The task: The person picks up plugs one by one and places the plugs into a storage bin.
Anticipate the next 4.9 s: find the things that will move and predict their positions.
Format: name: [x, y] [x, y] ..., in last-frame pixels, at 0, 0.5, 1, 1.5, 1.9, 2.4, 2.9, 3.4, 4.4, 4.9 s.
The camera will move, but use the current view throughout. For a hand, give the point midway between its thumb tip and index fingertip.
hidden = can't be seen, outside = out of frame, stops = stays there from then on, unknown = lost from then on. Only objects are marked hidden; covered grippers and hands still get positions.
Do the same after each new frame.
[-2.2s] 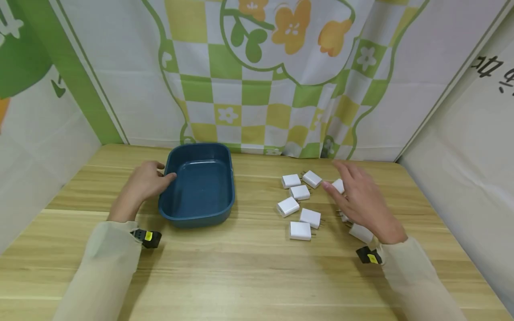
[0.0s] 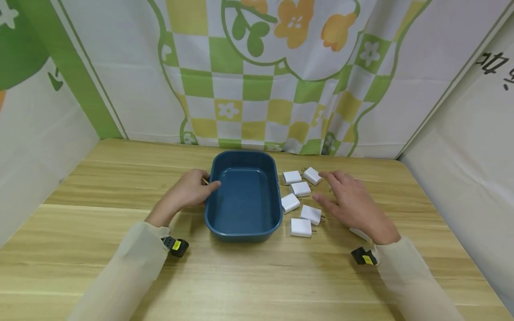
white charger plug: [290, 202] [290, 202] [290, 202] [290, 202] [290, 202] [288, 202] [288, 201] [291, 198] [299, 187] [298, 181]
right hand: [309, 184] [306, 187] [298, 196] [285, 195] [279, 198] [277, 202] [276, 203] [279, 199] [289, 188] [287, 182]

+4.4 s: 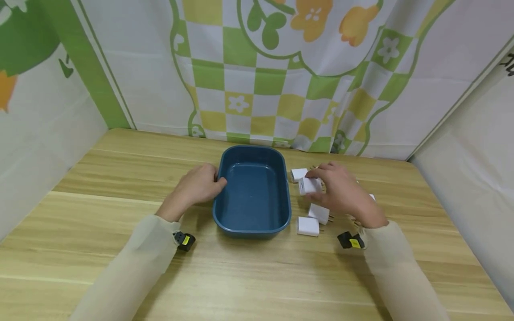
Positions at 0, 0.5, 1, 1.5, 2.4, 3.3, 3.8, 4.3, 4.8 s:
white charger plug: [309, 185] [309, 179] [291, 174] [270, 166] [250, 161] [239, 168] [235, 169] stops
right hand: [298, 186] [297, 180] [280, 176] [259, 168] [242, 164] [231, 171] stops

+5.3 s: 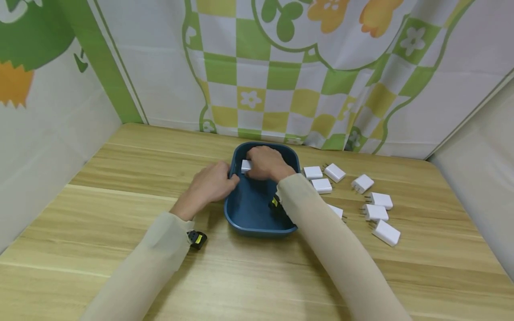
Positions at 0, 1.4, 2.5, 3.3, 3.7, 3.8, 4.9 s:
right hand: [241, 170] [242, 169] [241, 169] [242, 163] [248, 157] [249, 157] [289, 161]

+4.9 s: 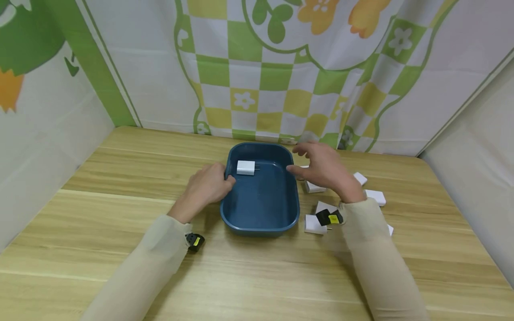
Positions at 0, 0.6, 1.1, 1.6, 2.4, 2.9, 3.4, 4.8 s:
dark blue plastic storage bin: [260, 189] [260, 189] [260, 189] [260, 189] [261, 189] [261, 188] [261, 189] [270, 199]
white charger plug: [316, 225] [316, 225] [316, 225] [316, 225] [316, 225] [316, 223] [318, 226] [325, 207]
left hand: [221, 181] [221, 181] [221, 181] [221, 182] [221, 181] [222, 181] [222, 182] [230, 188]
right hand: [283, 161] [299, 161] [303, 171] [302, 190] [303, 218] [305, 223] [306, 225] [310, 205]

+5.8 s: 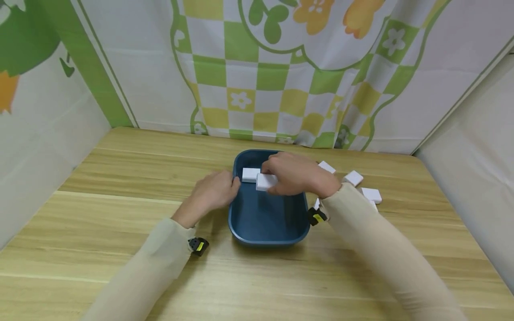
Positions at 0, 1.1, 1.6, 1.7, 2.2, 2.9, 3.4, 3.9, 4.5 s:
white charger plug: [267, 182] [250, 187] stops
right hand: [259, 184] [243, 189] [244, 188] [244, 189] [245, 188] [246, 188] [244, 182] stops

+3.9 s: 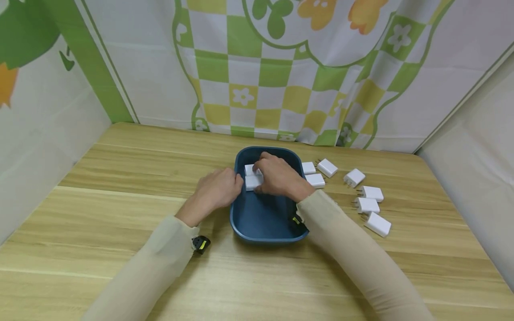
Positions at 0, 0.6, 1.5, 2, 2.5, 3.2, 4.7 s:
right hand: [247, 180] [248, 181] [247, 174] [253, 162] [275, 161] [302, 170] [313, 207]

